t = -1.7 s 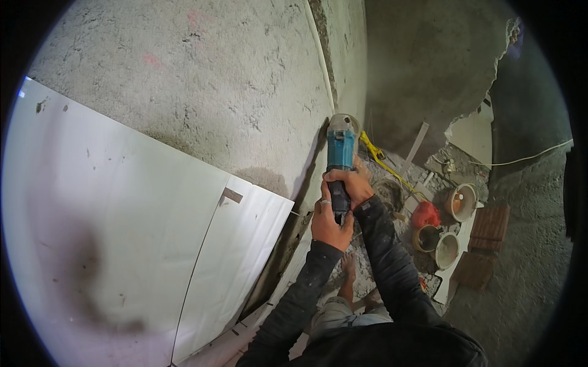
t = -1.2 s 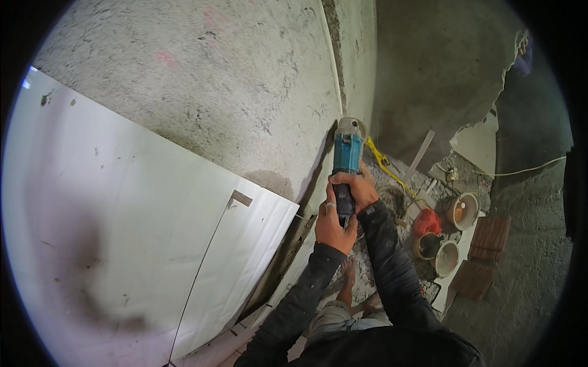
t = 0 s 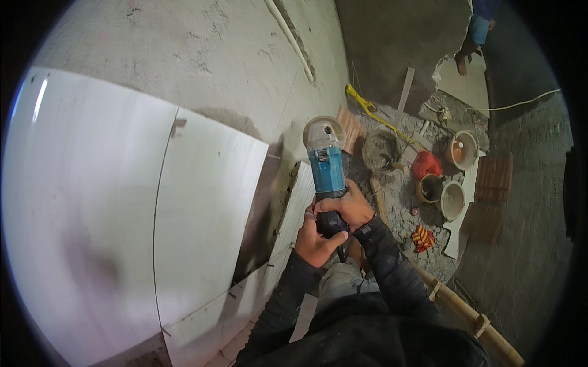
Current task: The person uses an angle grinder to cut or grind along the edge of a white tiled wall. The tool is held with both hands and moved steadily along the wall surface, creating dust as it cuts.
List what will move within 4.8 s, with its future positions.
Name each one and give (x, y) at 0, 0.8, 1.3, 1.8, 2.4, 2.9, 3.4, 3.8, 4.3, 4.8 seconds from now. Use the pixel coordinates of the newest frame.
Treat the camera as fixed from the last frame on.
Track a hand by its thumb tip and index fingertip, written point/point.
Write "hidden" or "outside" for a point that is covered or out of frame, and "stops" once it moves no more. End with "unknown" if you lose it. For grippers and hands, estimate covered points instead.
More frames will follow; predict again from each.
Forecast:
blue angle grinder: (328, 179) (311, 178) (307, 177) (309, 177) (307, 179) (306, 180) (304, 180) (303, 181) (302, 184) (312, 211)
left hand: (341, 230)/(324, 203) (330, 223)/(304, 200) (325, 222)/(302, 197) (316, 228)/(307, 210) (326, 274)/(322, 269) (316, 280)/(311, 276) (314, 283)/(309, 279) (310, 282)/(306, 279) (308, 283)/(304, 280) (317, 269)/(316, 254)
right hand: (319, 208)/(320, 193) (307, 203)/(309, 189) (303, 202)/(304, 186) (306, 203)/(306, 189) (306, 203)/(303, 192) (302, 205)/(302, 192) (301, 206)/(299, 192) (300, 205)/(299, 193) (301, 209)/(297, 194) (310, 242)/(308, 222)

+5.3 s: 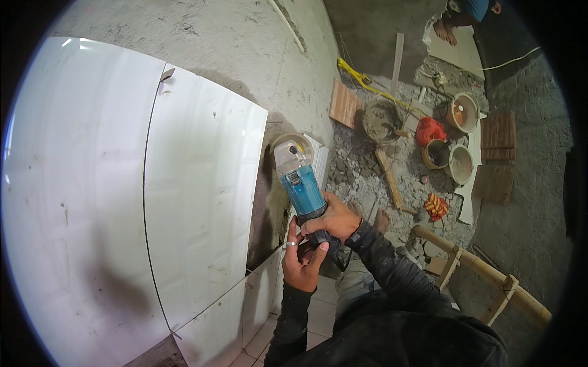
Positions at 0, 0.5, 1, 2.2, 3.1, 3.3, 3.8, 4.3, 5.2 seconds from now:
blue angle grinder: (306, 195) (304, 196) (303, 196) (302, 192) (300, 199) (300, 200) (295, 202) (288, 207) (281, 214)
left hand: (325, 245)/(294, 219) (323, 245)/(293, 219) (322, 245)/(292, 219) (321, 240)/(294, 215) (320, 245)/(292, 221) (321, 247)/(290, 222) (317, 248)/(287, 225) (312, 253)/(281, 230) (306, 261)/(274, 238)
right hand: (304, 229)/(302, 209) (302, 231)/(300, 210) (300, 229)/(301, 207) (300, 225)/(299, 206) (298, 230)/(297, 210) (301, 234)/(300, 211) (293, 235)/(296, 208) (287, 242)/(290, 212) (281, 249)/(281, 222)

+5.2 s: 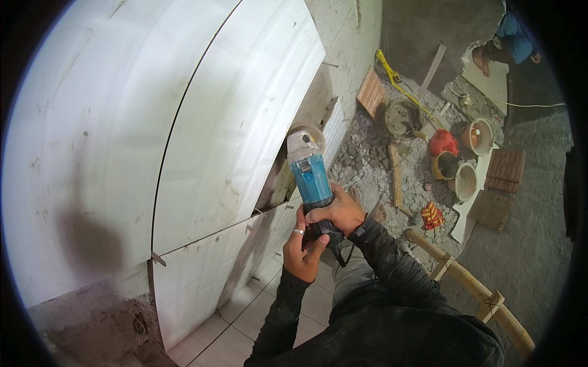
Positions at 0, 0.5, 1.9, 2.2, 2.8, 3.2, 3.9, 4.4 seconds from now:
blue angle grinder: (313, 185) (308, 187) (299, 194) (297, 195) (296, 195) (295, 194) (312, 189) (318, 181)
left hand: (328, 235)/(299, 207) (324, 235)/(295, 207) (318, 241)/(290, 216) (316, 242)/(290, 217) (316, 241)/(290, 217) (314, 239)/(288, 215) (327, 236)/(308, 216) (339, 221)/(316, 198)
right hand: (308, 218)/(310, 193) (305, 218)/(303, 198) (299, 225)/(296, 210) (297, 226)/(294, 208) (297, 226)/(294, 210) (294, 224)/(292, 208) (307, 221)/(304, 204) (314, 210)/(314, 191)

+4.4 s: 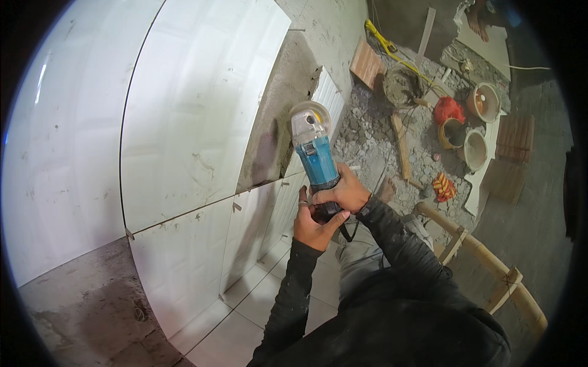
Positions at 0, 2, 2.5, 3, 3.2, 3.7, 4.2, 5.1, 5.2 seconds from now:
blue angle grinder: (319, 168) (292, 193) (293, 190) (293, 191) (293, 192) (319, 154) (325, 115) stops
left hand: (343, 210)/(320, 187) (312, 242)/(290, 208) (311, 237)/(290, 206) (312, 238)/(291, 205) (313, 239)/(292, 205) (333, 201)/(309, 166) (339, 159)/(315, 126) stops
right hand: (314, 199)/(315, 179) (286, 228)/(282, 211) (288, 223)/(284, 208) (287, 224)/(285, 207) (288, 224)/(286, 207) (311, 187)/(308, 170) (316, 144)/(312, 132) stops

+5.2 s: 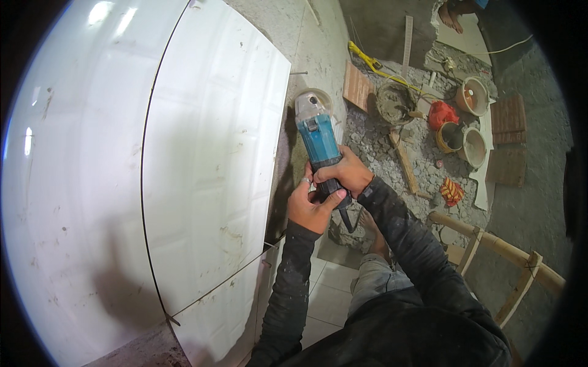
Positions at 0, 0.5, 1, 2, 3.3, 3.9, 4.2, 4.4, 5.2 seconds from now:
blue angle grinder: (321, 149) (322, 153) (323, 159) (320, 178) (317, 200) (315, 210) (316, 211) (316, 211) (317, 219)
left hand: (344, 191)/(316, 161) (345, 195)/(323, 171) (346, 203)/(319, 174) (343, 222)/(317, 192) (341, 246)/(323, 228) (340, 255)/(311, 224) (340, 256)/(314, 227) (339, 256)/(314, 226) (342, 263)/(316, 234)
right hand: (318, 179)/(312, 169) (319, 183)/(312, 173) (320, 190)/(314, 180) (318, 209)/(312, 197) (317, 235)/(310, 224) (315, 244)/(308, 233) (315, 246)/(307, 230) (314, 246)/(308, 230) (316, 254)/(311, 240)

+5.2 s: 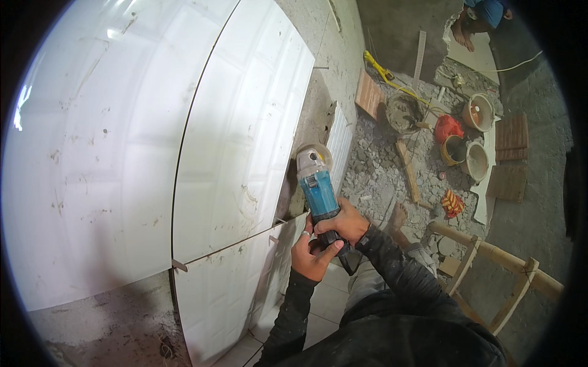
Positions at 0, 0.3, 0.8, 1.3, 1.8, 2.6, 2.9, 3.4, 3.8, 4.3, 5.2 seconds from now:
blue angle grinder: (320, 198) (319, 198) (319, 204) (316, 212) (315, 219) (344, 195) (363, 155) (359, 90) (356, 54) (353, 43) (349, 47)
left hand: (340, 242)/(317, 215) (339, 242)/(316, 214) (339, 245)/(313, 217) (339, 254)/(315, 227) (338, 260)/(314, 233) (362, 242)/(335, 210) (383, 200)/(351, 167) (381, 124)/(351, 105) (375, 81)/(350, 69) (371, 67)/(351, 57) (368, 70)/(348, 63)
right hand: (317, 230)/(312, 218) (317, 229)/(312, 219) (315, 235)/(310, 221) (316, 242)/(311, 230) (315, 249)/(310, 233) (340, 227)/(336, 213) (358, 186)/(355, 172) (358, 111)/(353, 105) (355, 71)/(350, 66) (352, 56)/(347, 56) (348, 61)/(342, 60)

